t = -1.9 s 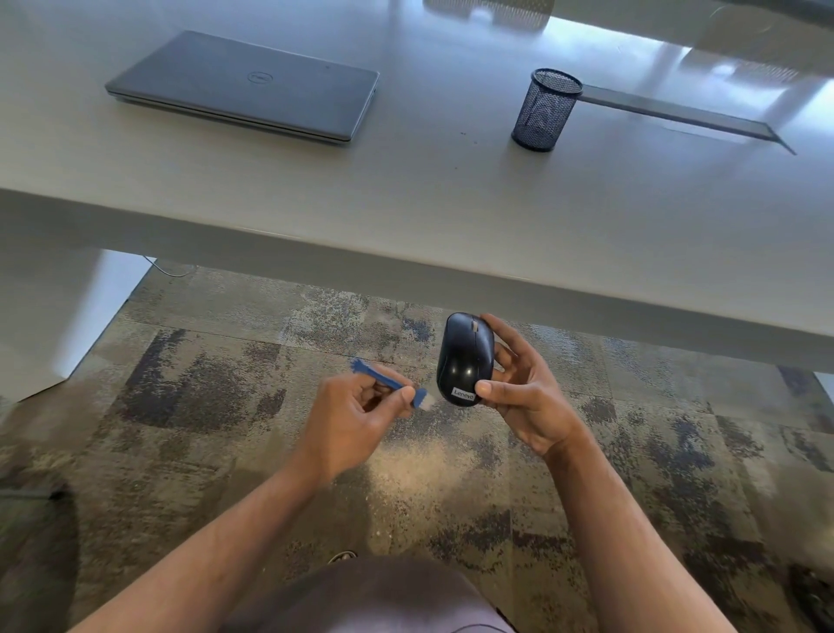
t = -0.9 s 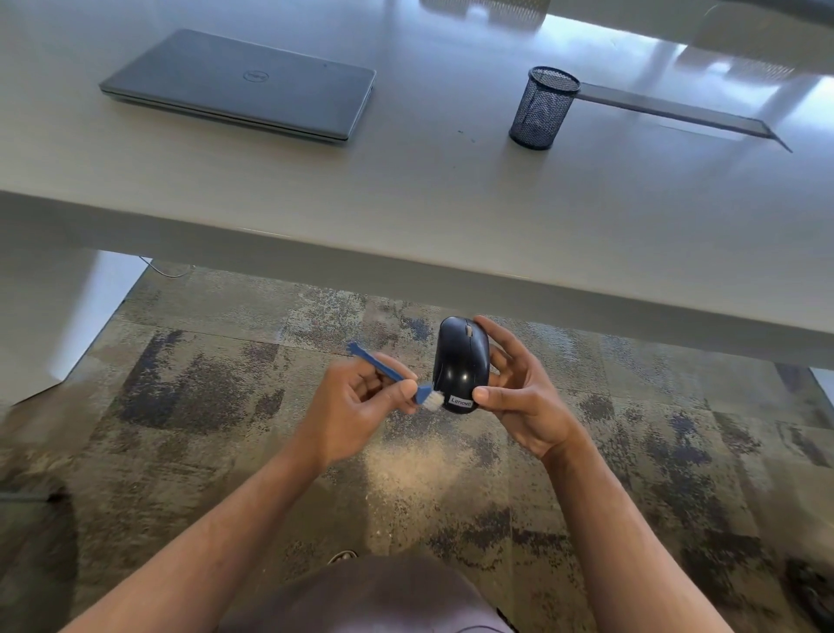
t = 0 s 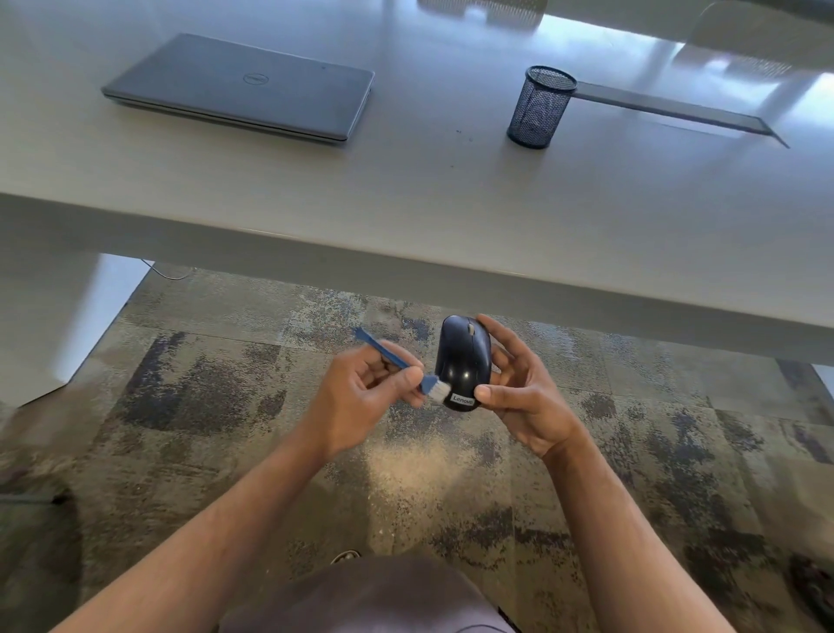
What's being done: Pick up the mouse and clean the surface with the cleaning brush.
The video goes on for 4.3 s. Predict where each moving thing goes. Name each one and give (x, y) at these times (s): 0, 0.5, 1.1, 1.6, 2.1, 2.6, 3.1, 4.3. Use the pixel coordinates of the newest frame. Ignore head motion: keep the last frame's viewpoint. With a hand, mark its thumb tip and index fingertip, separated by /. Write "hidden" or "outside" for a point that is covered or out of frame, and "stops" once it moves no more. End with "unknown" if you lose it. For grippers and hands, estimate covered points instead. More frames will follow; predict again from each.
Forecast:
black computer mouse: (464, 363) (448, 373) (459, 364) (453, 372) (462, 362) (447, 382) (442, 392) (422, 403)
small blue cleaning brush: (401, 364) (374, 308) (393, 378) (379, 321) (396, 380) (388, 314) (405, 344) (407, 308)
left hand: (414, 375)/(418, 369) (391, 315)/(392, 312) (406, 387)/(409, 384) (396, 330)/(398, 326) (413, 387)/(416, 379) (402, 324)/(404, 319) (416, 359)/(418, 354) (418, 320)/(423, 317)
right hand: (473, 398)/(468, 325) (461, 411)/(452, 329) (469, 400)/(466, 326) (463, 409)/(456, 329) (473, 399)/(469, 325) (460, 418)/(451, 339) (453, 425)/(447, 346) (434, 437)/(430, 355)

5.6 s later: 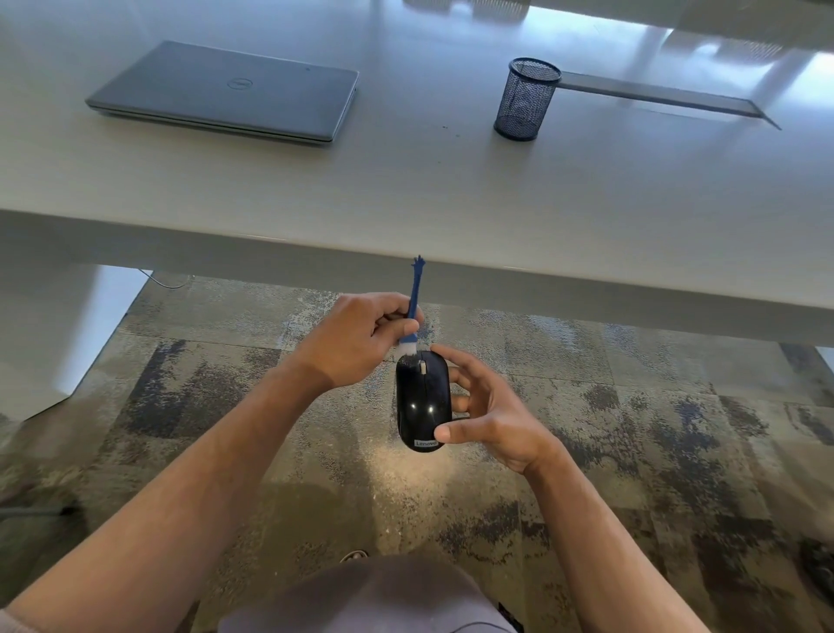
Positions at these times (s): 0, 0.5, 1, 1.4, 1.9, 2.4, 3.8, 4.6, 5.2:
small blue cleaning brush: (413, 307) (416, 311) (425, 318) (436, 311) (434, 306) (425, 306) (439, 308) (447, 324) (449, 321)
left hand: (413, 321)/(424, 317) (415, 325)/(427, 319) (421, 329)/(435, 322) (435, 325)/(444, 319) (432, 318)/(442, 311) (422, 316)/(432, 311) (436, 319)/(445, 312) (442, 334)/(453, 327) (442, 331)/(453, 323)

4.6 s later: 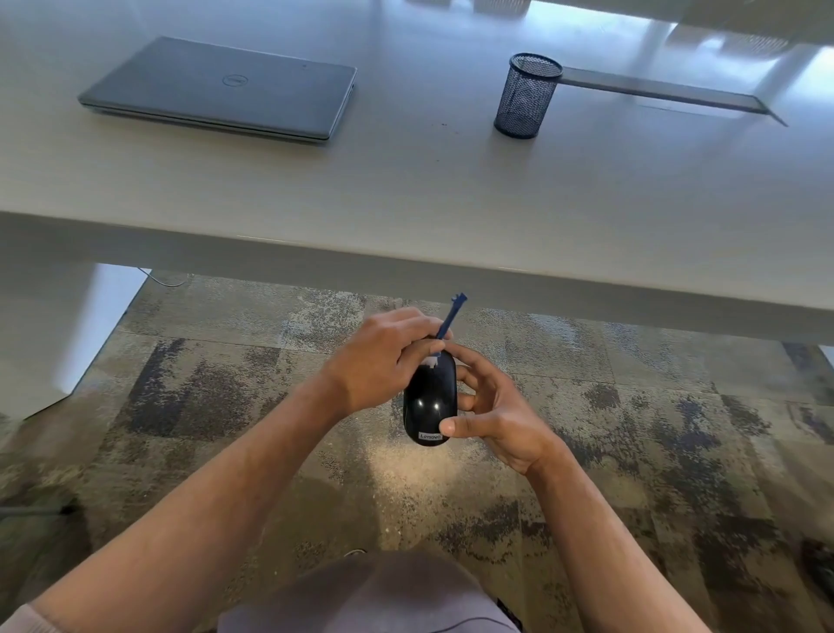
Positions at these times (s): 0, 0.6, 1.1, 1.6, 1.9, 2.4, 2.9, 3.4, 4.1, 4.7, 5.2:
small blue cleaning brush: (444, 328) (446, 325) (428, 317) (436, 325) (443, 317) (427, 324) (443, 327) (438, 313) (430, 319) (421, 319) (429, 325)
left hand: (438, 339)/(450, 331) (439, 335)/(451, 327) (424, 325)/(434, 316) (430, 330)/(439, 325) (438, 328)/(449, 321) (421, 330)/(432, 324) (435, 337)/(446, 330) (437, 328)/(447, 317) (427, 326)/(437, 320) (417, 328)/(426, 323) (422, 332)/(433, 329)

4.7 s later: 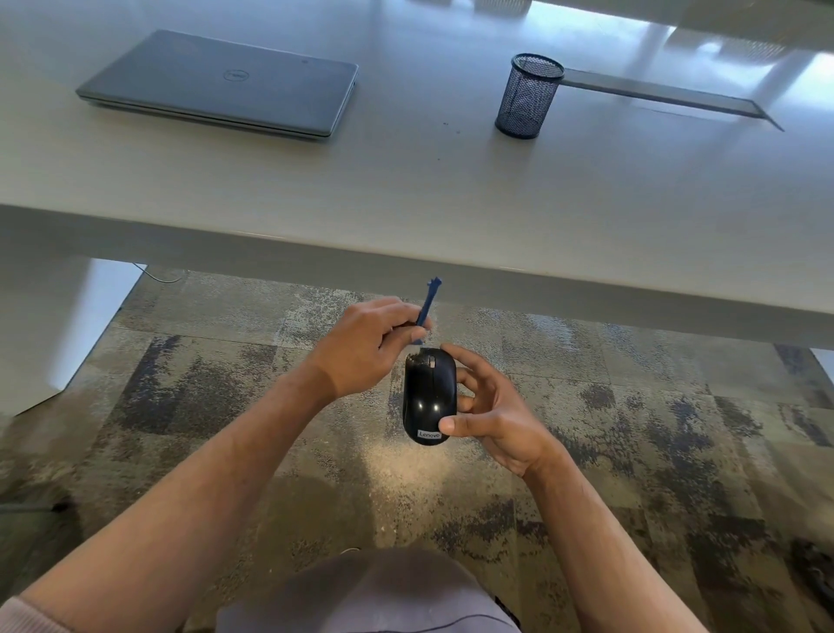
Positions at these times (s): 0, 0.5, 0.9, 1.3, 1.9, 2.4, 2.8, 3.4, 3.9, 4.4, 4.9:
small blue cleaning brush: (424, 317) (431, 323) (443, 321) (427, 317) (430, 325) (446, 327) (437, 324) (433, 326) (441, 342) (453, 347) (433, 343)
left hand: (419, 326)/(429, 321) (424, 331)/(435, 327) (438, 332)/(449, 327) (423, 325)/(433, 319) (424, 331)/(433, 326) (439, 338)/(450, 333) (433, 329)/(442, 326) (429, 332)/(438, 328) (435, 348)/(444, 345) (447, 356)/(457, 353) (430, 346)/(440, 341)

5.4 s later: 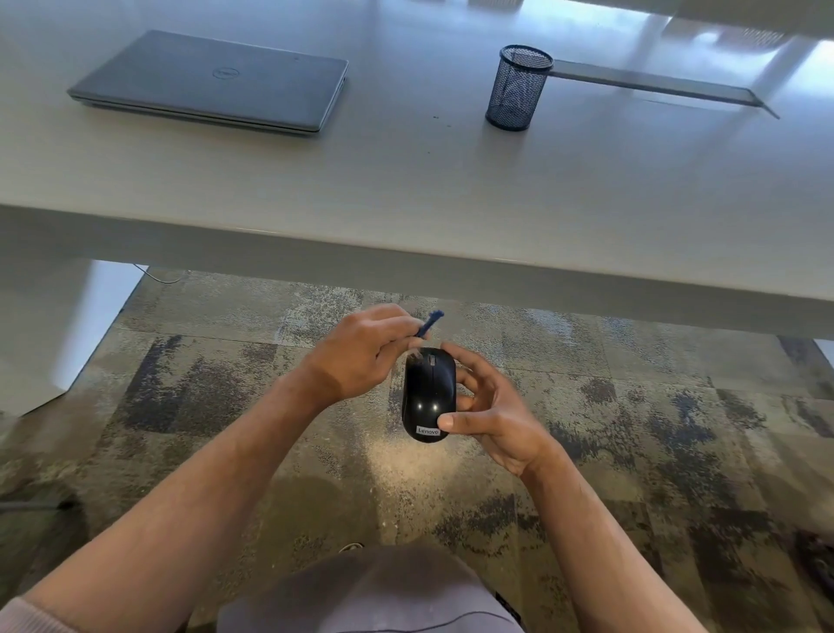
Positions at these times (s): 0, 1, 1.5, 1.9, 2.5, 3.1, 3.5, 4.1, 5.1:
small blue cleaning brush: (421, 334) (432, 314) (422, 322) (431, 326) (431, 327) (436, 334) (429, 326) (427, 317) (436, 328)
left hand: (417, 337)/(427, 332) (431, 323)/(441, 316) (417, 330)/(427, 328) (427, 334)/(437, 333) (425, 334)/(436, 333) (430, 337)/(439, 336) (424, 328)/(435, 328) (424, 326)/(434, 321) (431, 336)/(441, 335)

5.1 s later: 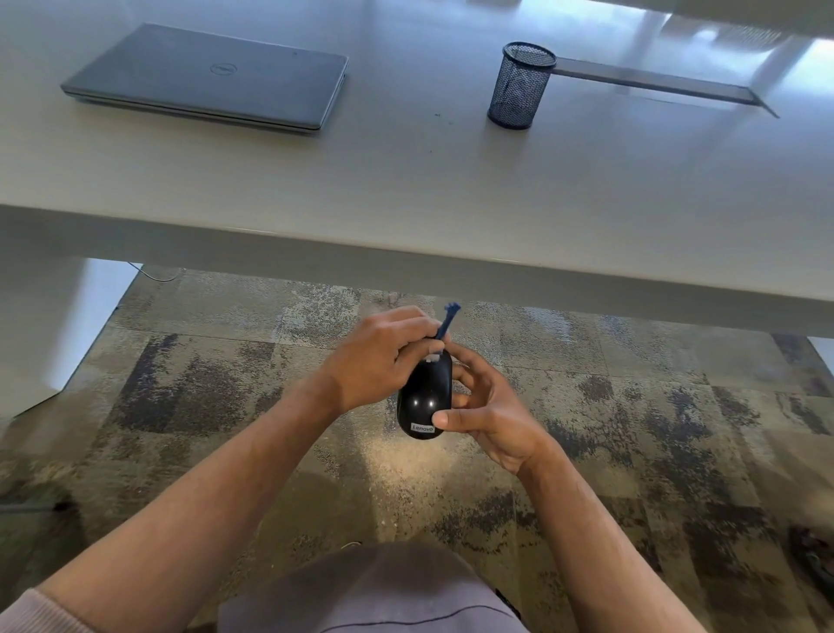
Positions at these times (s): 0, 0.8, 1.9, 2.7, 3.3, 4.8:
small blue cleaning brush: (442, 332) (437, 329) (426, 316) (429, 321) (417, 317) (400, 314)
left hand: (436, 339)/(446, 338) (432, 338)/(444, 337) (427, 325)/(437, 318) (426, 328)/(441, 319) (417, 331)/(429, 322) (406, 327)/(413, 317)

